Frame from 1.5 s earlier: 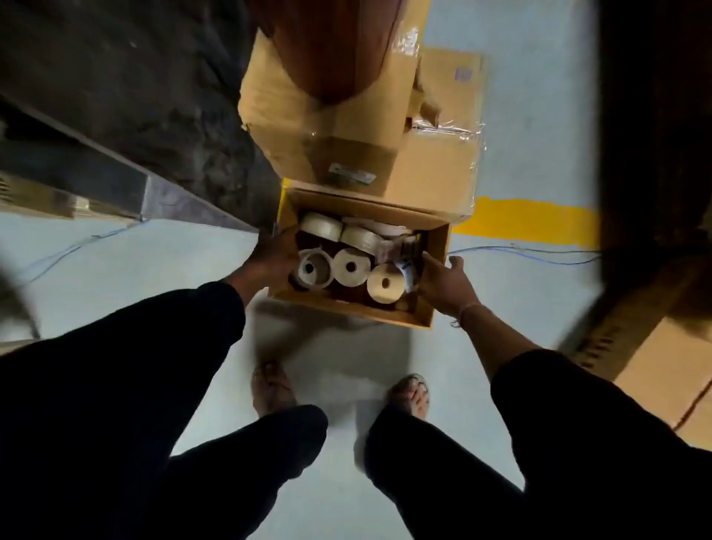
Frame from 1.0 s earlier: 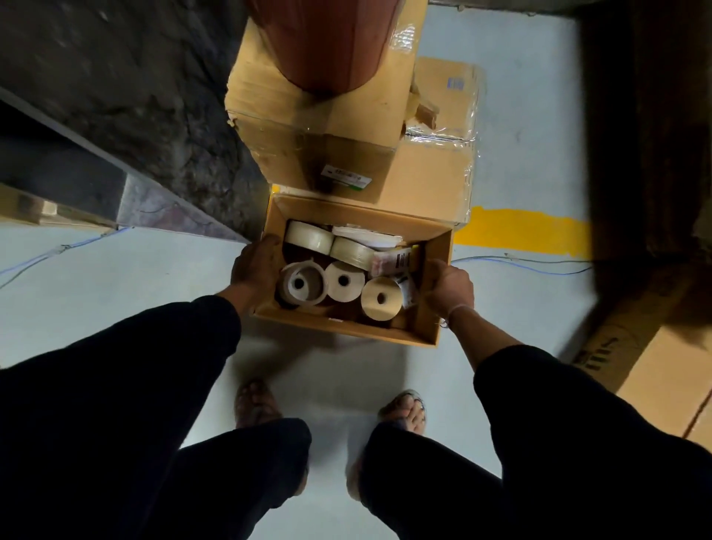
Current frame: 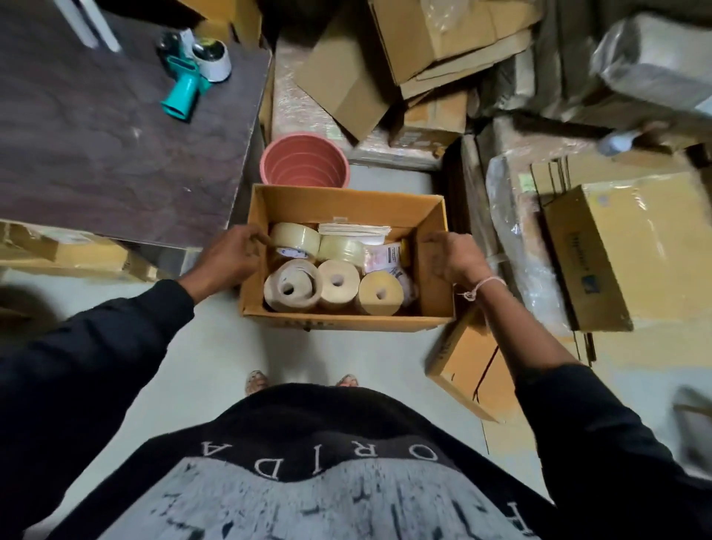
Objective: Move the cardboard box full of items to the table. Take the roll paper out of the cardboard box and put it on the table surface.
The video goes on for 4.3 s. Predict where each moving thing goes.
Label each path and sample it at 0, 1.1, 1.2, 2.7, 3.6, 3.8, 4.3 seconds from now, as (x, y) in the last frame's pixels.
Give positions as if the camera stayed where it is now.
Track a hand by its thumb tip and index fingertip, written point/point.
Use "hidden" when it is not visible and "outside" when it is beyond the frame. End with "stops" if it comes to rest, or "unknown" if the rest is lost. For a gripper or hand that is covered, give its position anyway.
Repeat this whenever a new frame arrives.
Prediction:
open cardboard box: (348, 258) (123, 158) (108, 151) (19, 88) stops
white paper roll: (337, 282) (337, 282) (337, 282) outside outside (13, 67) (28, 41)
thin clear tape roll: (297, 283) (297, 283) (297, 283) outside outside outside (24, 148)
left hand: (253, 256)/(270, 243) outside outside outside outside outside outside
right hand: (433, 265)/(429, 246) (170, 153)/(185, 136) (148, 140)/(168, 125) outside outside outside outside

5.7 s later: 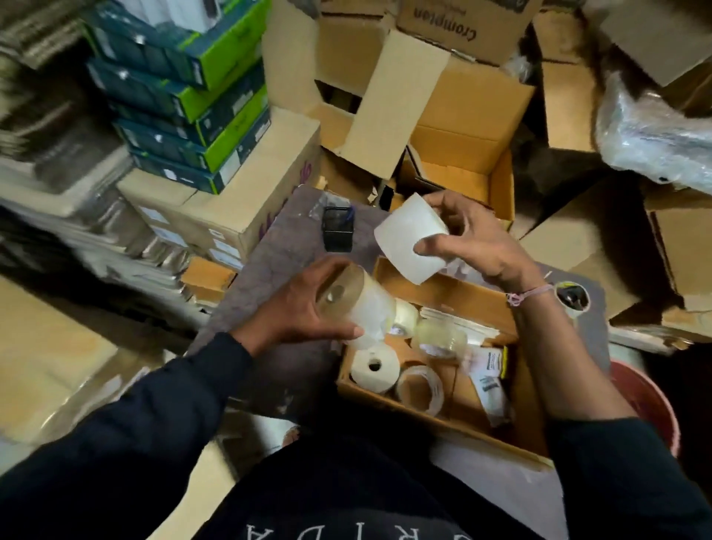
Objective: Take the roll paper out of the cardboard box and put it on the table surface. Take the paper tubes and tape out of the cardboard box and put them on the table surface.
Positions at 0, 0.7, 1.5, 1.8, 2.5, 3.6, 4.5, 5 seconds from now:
white paper roll: (412, 238) (290, 269) (292, 269) (292, 269) (292, 269) (292, 269) (298, 265) (289, 266)
yellowish paper roll: (356, 302) (261, 303) (258, 299) (258, 299) (258, 299) (256, 300) (263, 288) (263, 288)
white paper roll: (375, 366) (375, 366) (375, 366) (375, 366) (394, 358) (298, 312) (296, 304) hidden
left hand: (359, 332)/(355, 267) (273, 316)/(245, 279) (305, 296)/(303, 269) (381, 295)/(375, 273) (374, 288)/(372, 281) (242, 319)/(235, 288) (280, 265)/(280, 248) (426, 234)/(428, 224)
right hand: (417, 244)/(418, 210) (285, 287)/(292, 248) (333, 249)/(329, 238) (404, 364)/(398, 345) (403, 392)/(393, 335) (278, 318)/(297, 292) (320, 286)/(321, 263) (479, 245)/(475, 238)

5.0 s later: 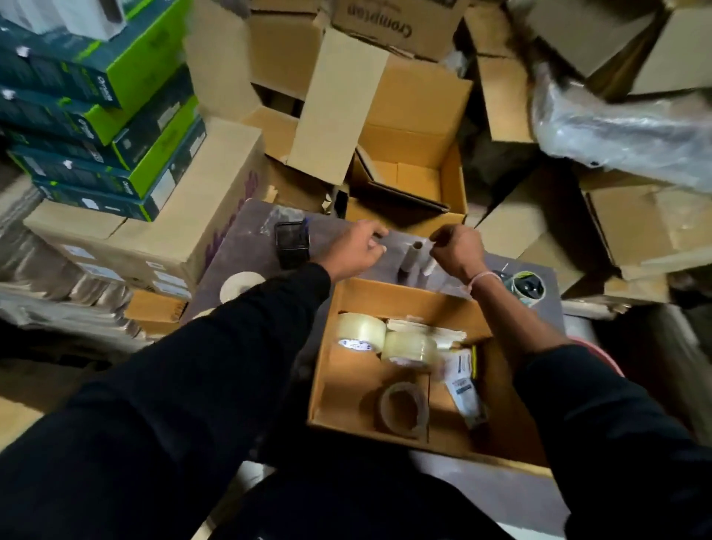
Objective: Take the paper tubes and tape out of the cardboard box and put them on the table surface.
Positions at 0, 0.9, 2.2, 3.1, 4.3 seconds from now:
white paper tube: (411, 257) (455, 251) (591, 315) hidden hidden
white paper tube: (429, 265) (472, 260) (631, 403) hidden hidden
left hand: (382, 247)/(383, 236) (459, 244)/(452, 235) (572, 312)/(574, 294) (516, 281)/(515, 275) (519, 313)/(500, 263)
right hand: (436, 252)/(432, 244) (469, 257)/(472, 250) (619, 337)/(611, 326) (573, 306)/(575, 298) (538, 285)/(530, 276)

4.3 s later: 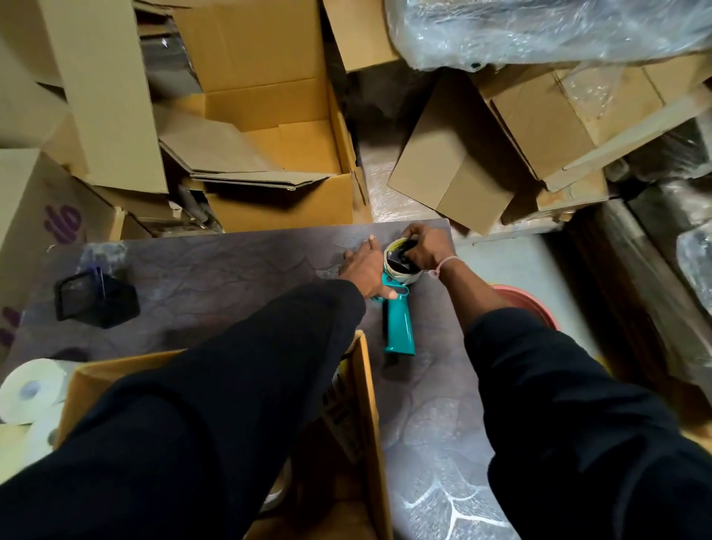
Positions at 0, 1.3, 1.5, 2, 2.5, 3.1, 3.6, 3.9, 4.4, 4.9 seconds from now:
thin clear tape roll: (276, 488) (276, 488) (276, 488) (276, 488) (276, 488) (276, 488) (276, 488) (276, 488) (276, 488) (251, 488)
thick clear tape roll: (212, 389) (212, 389) (212, 389) (212, 389) (184, 382) (146, 348) (196, 286) (211, 303) (153, 330) (153, 330)
thick clear tape roll: (257, 394) (257, 394) (257, 394) (257, 394) (250, 406) (243, 353) (264, 279) (246, 294) (204, 328) (204, 328)
empty tape core ring: (403, 261) (505, 383) hidden hidden hidden hidden hidden hidden hidden hidden
left hand: (397, 297)/(369, 237) (387, 298)/(392, 274) (342, 331)/(346, 315) (194, 412)/(204, 398) (173, 422)/(195, 397) (89, 347)/(91, 349) (166, 279)/(147, 287) (191, 315)/(182, 316) (176, 314)/(183, 299) (174, 355)/(177, 342)
right hand: (415, 253)/(405, 244) (507, 310)/(499, 314) (439, 273)/(426, 277) (250, 426)/(255, 399) (246, 441)/(243, 381) (223, 344)/(238, 338) (267, 273)/(285, 279) unknown

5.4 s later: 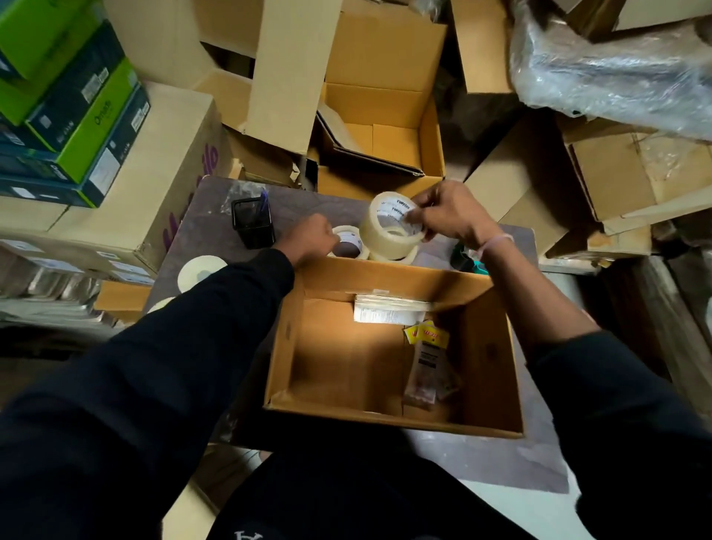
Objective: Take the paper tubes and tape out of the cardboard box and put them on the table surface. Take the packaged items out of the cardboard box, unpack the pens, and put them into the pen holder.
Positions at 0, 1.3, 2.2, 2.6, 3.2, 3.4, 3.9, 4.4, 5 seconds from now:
thin clear tape roll: (392, 225) (370, 234) stops
plastic pen packet with yellow top: (426, 363) (425, 372) (401, 358) (389, 314) (325, 271) (268, 232) (251, 228) (255, 240) (255, 247)
bunch of colored pens: hidden hidden (391, 378) (372, 340) (322, 307) (290, 266) (283, 255) (290, 264) (294, 268)
left hand: (337, 236)/(331, 244) (338, 225)/(339, 214) (389, 341)/(379, 315) (394, 342)/(398, 328) (343, 294)/(346, 274) (298, 246)/(296, 238) (285, 235)/(278, 222) (293, 240)/(287, 232) (293, 245)/(286, 235)
right hand: (407, 219)/(405, 216) (432, 342)/(435, 325) (410, 338)/(407, 327) (402, 285)/(406, 287) (392, 209)/(375, 250) (345, 249)/(354, 265) (328, 280)/(324, 278) (312, 273)/(317, 272) (329, 276)/(337, 263)

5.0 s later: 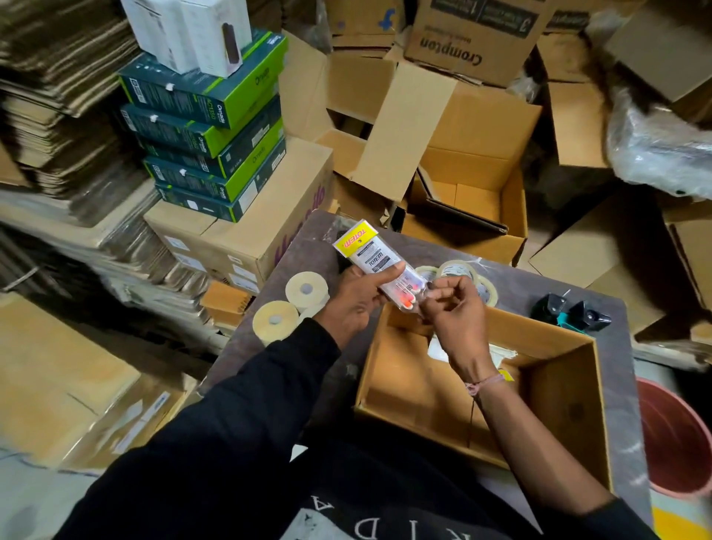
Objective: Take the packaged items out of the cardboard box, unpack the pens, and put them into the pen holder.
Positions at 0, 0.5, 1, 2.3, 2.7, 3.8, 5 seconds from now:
plastic pen packet with yellow top: (378, 264) (374, 260) (375, 257) (283, 268) (280, 278) (431, 278) (693, 431)
bunch of colored pens: (402, 287) (396, 283) (399, 277) (378, 243) (354, 242) stops
left hand: (403, 269)/(397, 260) (398, 265)/(392, 259) (381, 252)/(384, 252) (274, 261)/(279, 263) (273, 269)/(273, 267) (422, 260)/(422, 257) (590, 332)/(594, 322)
right hand: (428, 300)/(437, 290) (411, 305)/(423, 281) (408, 295)/(411, 278) (395, 242)/(396, 237) (364, 223)/(360, 225) (458, 305)/(466, 300) (711, 430)/(688, 426)

